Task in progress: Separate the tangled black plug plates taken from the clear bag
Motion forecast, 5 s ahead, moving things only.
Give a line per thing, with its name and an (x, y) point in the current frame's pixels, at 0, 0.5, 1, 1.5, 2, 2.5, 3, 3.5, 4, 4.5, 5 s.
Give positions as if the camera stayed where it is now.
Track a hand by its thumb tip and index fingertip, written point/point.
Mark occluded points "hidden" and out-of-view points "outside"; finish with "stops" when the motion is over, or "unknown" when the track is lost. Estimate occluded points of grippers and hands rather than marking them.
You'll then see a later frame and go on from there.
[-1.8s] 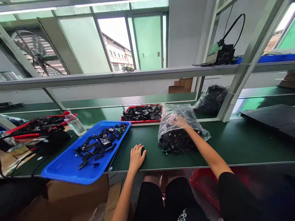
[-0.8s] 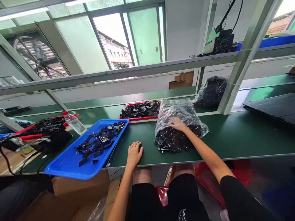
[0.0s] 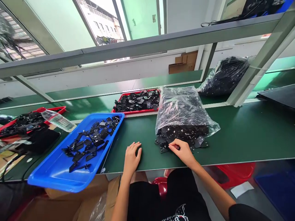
black plug plate: (177, 147) (156, 125) (159, 129) (160, 130) (160, 134) (160, 134) (160, 134) (157, 128) (151, 127) hidden hidden
left hand: (140, 148)/(142, 144) (157, 130)/(156, 120) (160, 136)/(158, 123) (161, 137)/(159, 125) (162, 140)/(160, 127) (162, 141)/(160, 128) (161, 141)/(159, 127) (158, 134)/(155, 122) (150, 128)/(148, 120) (140, 124)/(141, 121) (151, 128)/(154, 129)
right hand: (168, 145)/(168, 148) (157, 126)/(159, 127) (160, 130)/(161, 130) (162, 128)/(164, 133) (163, 130)/(165, 136) (163, 131)/(165, 137) (163, 130)/(164, 136) (161, 134)/(159, 135) (158, 133)/(159, 139) (161, 130)/(160, 134) (159, 157)/(155, 142)

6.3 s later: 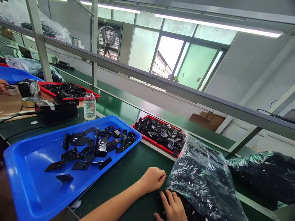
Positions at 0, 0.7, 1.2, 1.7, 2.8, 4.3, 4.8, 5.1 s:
bunch of tangled black plug plates: hidden hidden (186, 166) (189, 165) (186, 168) (185, 160) (187, 160) (189, 162)
black plug plate: hidden hidden hidden hidden (212, 162) (206, 156) (209, 157) (212, 161)
black plug plate: hidden hidden hidden hidden hidden (193, 154) (199, 155) (201, 158)
left hand: (163, 177)/(165, 180) (166, 165)/(168, 170) (185, 157)/(192, 165) (184, 156)/(189, 159) (188, 157)/(190, 161) (193, 148)/(192, 151) (200, 149)/(196, 154) (202, 151)/(198, 155)

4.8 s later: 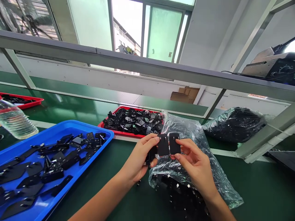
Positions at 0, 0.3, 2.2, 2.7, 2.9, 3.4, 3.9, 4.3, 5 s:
bunch of tangled black plug plates: (150, 156) (150, 160) hidden hidden hidden (152, 163) (153, 167) (152, 166) (152, 170)
black plug plate: (174, 143) (177, 147) hidden hidden hidden (178, 151) (182, 152) stops
black plug plate: (163, 144) (164, 148) hidden hidden hidden (166, 151) (168, 153) (167, 152) (168, 150)
right hand: (176, 154)/(176, 143) (175, 160)/(177, 146) unknown

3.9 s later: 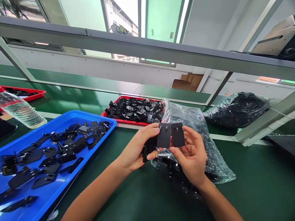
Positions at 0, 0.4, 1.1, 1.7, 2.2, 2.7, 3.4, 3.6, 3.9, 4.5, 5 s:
bunch of tangled black plug plates: (149, 148) (149, 147) (149, 150) (151, 151) (154, 149) (156, 148) (155, 156) (156, 155) (156, 150) (83, 114) (63, 118)
black plug plate: (177, 135) (175, 136) (176, 134) (178, 136) (206, 124) (182, 135) (174, 142) (175, 142) (178, 140) hidden hidden
black plug plate: (164, 136) (163, 134) (164, 133) (165, 135) (141, 113) hidden hidden hidden hidden hidden hidden
left hand: (163, 128)/(164, 133) (161, 129)/(167, 129) (160, 133)/(168, 125) (163, 134)/(169, 127) (148, 116)/(146, 113) (172, 132)/(178, 133) (171, 139)/(180, 137) (171, 139)/(181, 136) (170, 131)/(174, 131) (81, 102)/(76, 103) (56, 108)/(53, 108)
right hand: (170, 148)/(182, 128) (168, 148)/(181, 120) (171, 147)/(181, 120) (172, 148)/(182, 122) (201, 131)/(213, 112) (178, 144)/(185, 123) (168, 158)/(179, 127) (168, 159)/(179, 129) (175, 153)/(183, 128) (143, 120)/(149, 110) (131, 112)/(134, 105)

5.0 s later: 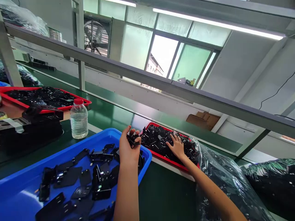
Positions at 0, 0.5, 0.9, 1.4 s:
left hand: (131, 128)/(130, 128) (128, 130)/(127, 130) (128, 130)/(126, 130) (139, 129)/(138, 129)
right hand: (167, 142)/(170, 134) (162, 133)/(165, 128) (150, 130)/(152, 124) (164, 137)/(162, 133)

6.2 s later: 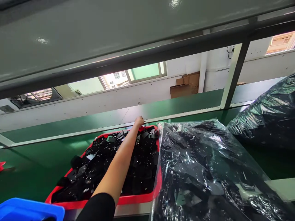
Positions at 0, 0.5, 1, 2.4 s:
left hand: (148, 122)/(146, 121) (144, 129)/(143, 129) unknown

